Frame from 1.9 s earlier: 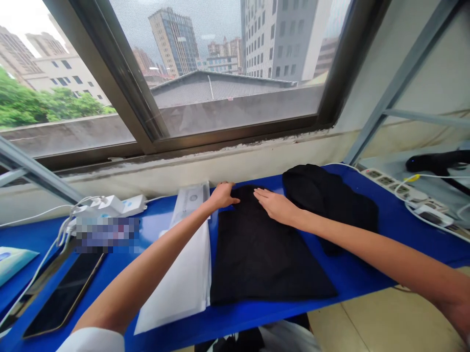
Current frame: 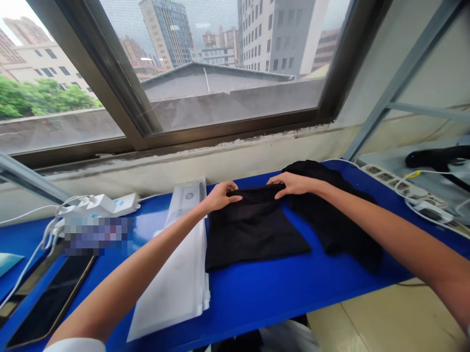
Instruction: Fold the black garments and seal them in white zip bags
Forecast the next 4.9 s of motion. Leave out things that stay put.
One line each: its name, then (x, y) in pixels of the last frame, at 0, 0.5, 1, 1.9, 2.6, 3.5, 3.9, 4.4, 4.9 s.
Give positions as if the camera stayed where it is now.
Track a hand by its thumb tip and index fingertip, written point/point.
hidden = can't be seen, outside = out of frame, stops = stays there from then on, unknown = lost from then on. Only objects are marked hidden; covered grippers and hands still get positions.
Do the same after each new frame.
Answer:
black garment: (252, 229) (251, 223) (258, 223) (266, 234) (261, 237) (258, 237) (249, 239) (265, 246) (249, 246)
left hand: (243, 196)/(239, 193) (233, 191)/(235, 189) (221, 235)/(240, 230) (222, 245)/(237, 238) (218, 215)/(215, 221) (256, 265)/(257, 267) (249, 261)/(242, 276) (244, 236)/(240, 242) (236, 216)/(240, 222)
right hand: (273, 200)/(265, 190) (267, 185)/(263, 184) (298, 217)/(292, 222) (308, 269)/(291, 259) (301, 284)/(295, 283) (259, 223)/(242, 222) (230, 221)/(223, 221) (263, 217)/(256, 216) (247, 228)/(250, 228)

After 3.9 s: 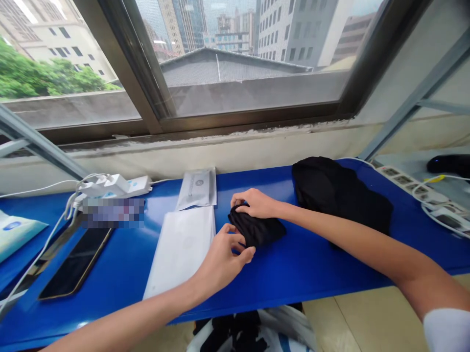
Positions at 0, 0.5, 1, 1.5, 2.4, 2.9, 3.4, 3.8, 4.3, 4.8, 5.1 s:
black garment: (257, 227) (272, 235) (257, 234) (246, 200) (253, 270) (264, 232) (265, 224) (268, 224) (284, 230) (249, 216) (239, 197)
white zip bag: (181, 250) (181, 250) (181, 250) (181, 250) (195, 234) (218, 236) (224, 227) (237, 234) (247, 230) (245, 215) (232, 204)
left hand: (257, 247)/(249, 259) (254, 223)/(249, 229) (247, 204)/(250, 210) (245, 196)/(241, 176) (199, 252)/(204, 236) (238, 250)/(248, 206) (238, 249)/(246, 203) (260, 254)/(269, 214) (233, 229)/(230, 203) (242, 224)/(224, 200) (223, 208)/(216, 194)
right hand: (239, 209)/(232, 209) (272, 208)/(264, 207) (257, 216)/(259, 217) (243, 189)/(235, 183) (249, 255)/(238, 235) (249, 229)/(246, 222) (256, 228)/(248, 208) (249, 227)/(251, 223) (259, 226)/(250, 210) (249, 204)/(257, 177) (261, 194)/(260, 183)

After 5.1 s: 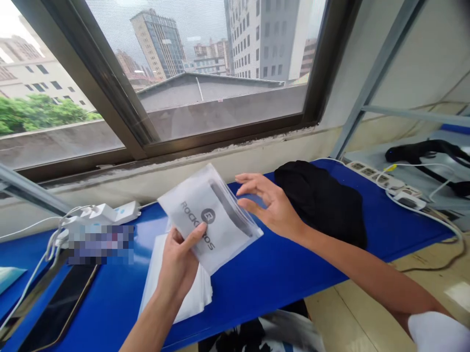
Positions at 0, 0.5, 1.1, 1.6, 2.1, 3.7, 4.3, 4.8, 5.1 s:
black garment: (222, 210) (224, 205) (235, 195) (244, 187) (191, 198) hidden hidden hidden hidden
black garment: (323, 200) (323, 200) (323, 200) (323, 200) (323, 200) (323, 200) (323, 200) (307, 201) (303, 204)
white zip bag: (210, 217) (231, 213) (244, 213) (246, 193) (199, 203) (190, 206) (186, 206) stops
left hand: (207, 222)/(202, 210) (189, 190)/(184, 177) (250, 183)/(254, 186) (209, 207)/(209, 209) (178, 219)/(177, 214) (204, 198)/(198, 187) (182, 185)/(183, 181) (180, 182)/(184, 179) (186, 184)/(190, 181)
right hand: (237, 205)/(237, 195) (250, 201)/(245, 201) (255, 189)/(254, 193) (269, 159)/(271, 166) (223, 169)/(219, 163) (239, 196)/(233, 196) (211, 200)/(209, 199) (297, 187)/(295, 171) (290, 186)/(292, 170)

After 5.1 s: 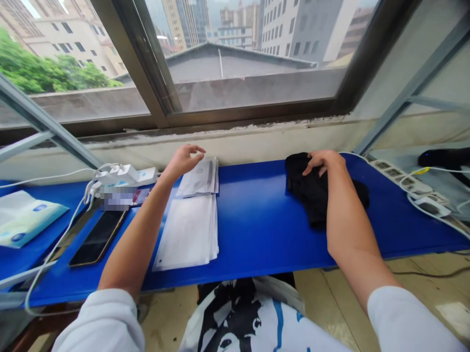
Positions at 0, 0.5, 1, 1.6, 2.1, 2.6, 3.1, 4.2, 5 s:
black garment: (314, 191) (311, 188) (309, 187) (210, 142) (227, 145) (231, 130) (240, 153) (248, 174) (254, 230)
left hand: (202, 157)/(205, 155) (206, 152)/(208, 152) (213, 152)/(214, 151) (214, 150)/(214, 139) (165, 120)/(155, 108) (147, 118)/(145, 117) (149, 127)/(148, 131) (167, 120)/(158, 116) (171, 219)/(172, 209)
right hand: (302, 175)/(307, 159) (297, 164)/(304, 162) (335, 184)/(322, 180) (256, 125)/(260, 103) (297, 76)/(287, 85) (300, 75)/(304, 92) (319, 104)/(307, 121) (321, 78)/(322, 78) (309, 198)/(299, 191)

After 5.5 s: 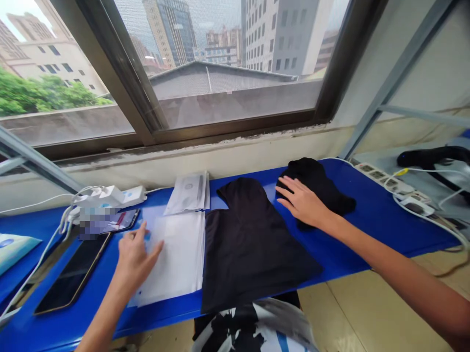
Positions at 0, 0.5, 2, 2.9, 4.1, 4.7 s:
black garment: (251, 246) (257, 247) (257, 237) (251, 228) (252, 222) (261, 227)
left hand: (161, 232)/(148, 217) (248, 257)/(238, 223) (237, 209)/(244, 210) (237, 197)/(235, 196) (213, 234)/(230, 235) (243, 245)/(256, 235)
right hand: (280, 199)/(274, 189) (266, 246)/(256, 218) (280, 197)/(270, 196) (274, 189)/(280, 194) (297, 230)/(290, 230) (311, 262)/(286, 261)

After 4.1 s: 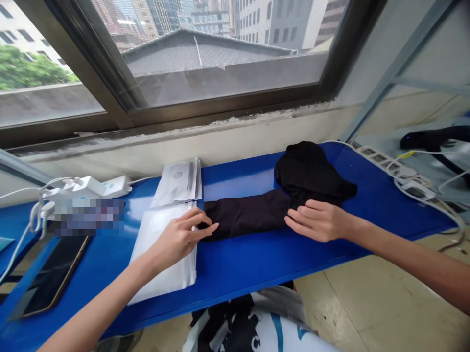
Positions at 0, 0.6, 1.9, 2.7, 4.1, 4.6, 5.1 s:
black garment: (246, 215) (256, 219) (244, 213) (247, 203) (241, 213) (238, 232) (250, 208)
left hand: (202, 229)/(222, 230) (236, 239)/(250, 228) (220, 225)/(223, 216) (225, 224)/(233, 213) (230, 202)/(227, 187) (231, 200)/(233, 198) (185, 243)/(185, 240)
right hand: (295, 221)/(287, 221) (309, 254)/(283, 254) (242, 191)/(234, 188) (235, 217)/(226, 204) (232, 204)/(221, 187) (235, 222)/(244, 220) (250, 206)/(245, 198)

